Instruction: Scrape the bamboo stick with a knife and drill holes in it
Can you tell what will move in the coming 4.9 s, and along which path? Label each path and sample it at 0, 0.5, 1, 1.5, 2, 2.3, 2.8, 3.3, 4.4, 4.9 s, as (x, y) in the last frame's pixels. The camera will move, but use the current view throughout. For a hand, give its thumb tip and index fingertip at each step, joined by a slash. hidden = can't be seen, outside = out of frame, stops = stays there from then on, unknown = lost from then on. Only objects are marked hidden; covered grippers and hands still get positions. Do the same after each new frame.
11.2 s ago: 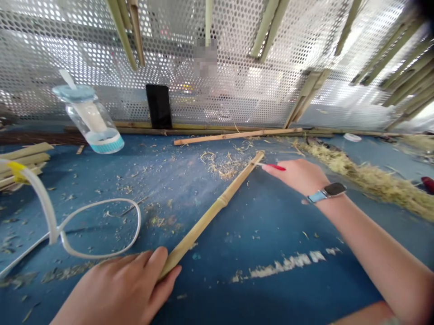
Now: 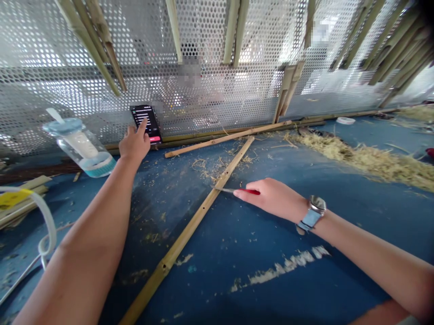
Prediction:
long bamboo stick with drilled holes: (186, 234) (186, 234) (186, 234) (186, 234) (186, 234) (186, 234) (186, 234) (182, 236) (191, 203) (191, 201)
red-handled knife: (243, 191) (241, 188) (243, 187) (236, 197) (236, 202) (236, 197) (234, 181) (241, 176) (222, 196) (232, 184)
left hand: (147, 134)/(143, 118) (156, 140)/(148, 126) (156, 144)/(152, 131) (155, 143)/(148, 129) (155, 145)/(148, 133) (155, 144)/(148, 133) (158, 122)/(150, 112) (207, 298)/(213, 277) (191, 212)/(180, 220) (189, 212)/(177, 224)
right hand: (231, 193)/(258, 203) (233, 193)/(259, 202) (236, 189)/(263, 198) (233, 194)/(261, 204) (232, 200)/(260, 208) (233, 197)/(258, 205) (231, 184)/(252, 191) (237, 181)/(242, 179) (215, 201)/(236, 201) (226, 189)/(247, 194)

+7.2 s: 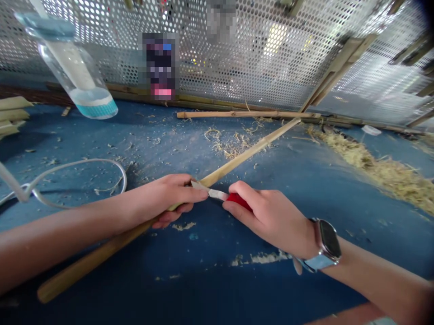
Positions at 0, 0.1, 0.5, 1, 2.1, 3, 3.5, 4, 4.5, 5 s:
right hand: (222, 203)/(231, 204) (222, 203)/(231, 204) (221, 206)/(230, 205) (221, 204)/(232, 209) (219, 204)/(233, 210) (220, 202)/(235, 210) (219, 203)/(234, 211) (222, 199)/(234, 206) (219, 203)/(234, 209) (226, 195)/(239, 199)

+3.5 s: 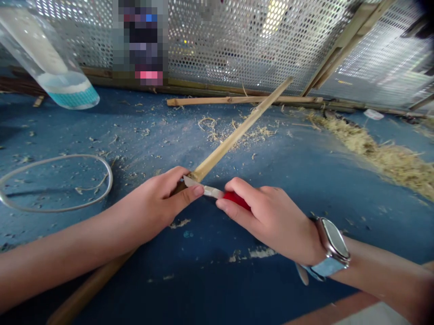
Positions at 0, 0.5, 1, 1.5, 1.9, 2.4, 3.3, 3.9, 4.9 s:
long bamboo stick with drilled holes: (189, 182) (192, 179) (189, 182) (192, 178) (188, 183) (193, 179) (188, 173) (185, 181) (184, 185)
red-handled knife: (224, 195) (226, 191) (224, 194) (227, 188) (230, 186) (235, 178) (241, 163) (267, 137) (260, 145)
left hand: (206, 185)/(192, 195) (206, 182)/(184, 196) (206, 186)/(190, 197) (203, 181)/(186, 194) (198, 189)/(189, 196) (198, 183)/(183, 198) (192, 175)/(189, 179) (194, 185)/(189, 182) (193, 191)/(185, 185)
right hand: (214, 199)/(231, 205) (217, 195)/(231, 200) (214, 199)/(230, 203) (221, 190)/(235, 192) (224, 183)/(242, 189) (230, 172)/(246, 181) (238, 161)/(250, 168) (253, 146)/(263, 158) (248, 149)/(262, 159)

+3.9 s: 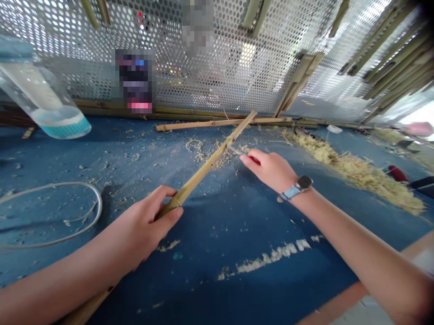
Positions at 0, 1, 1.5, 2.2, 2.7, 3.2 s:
long bamboo stick with drilled holes: (175, 203) (174, 207) (174, 210) stops
red-handled knife: (247, 156) (242, 164) (245, 163) (244, 167) (250, 163) (242, 174)
left hand: (183, 207)/(179, 203) (183, 212)/(176, 206) (181, 213)/(174, 206) stops
right hand: (236, 165)/(247, 175) (232, 168)/(245, 175) (234, 166)/(250, 176) (235, 166)/(255, 180) (236, 167)/(261, 180) (233, 174)/(259, 183)

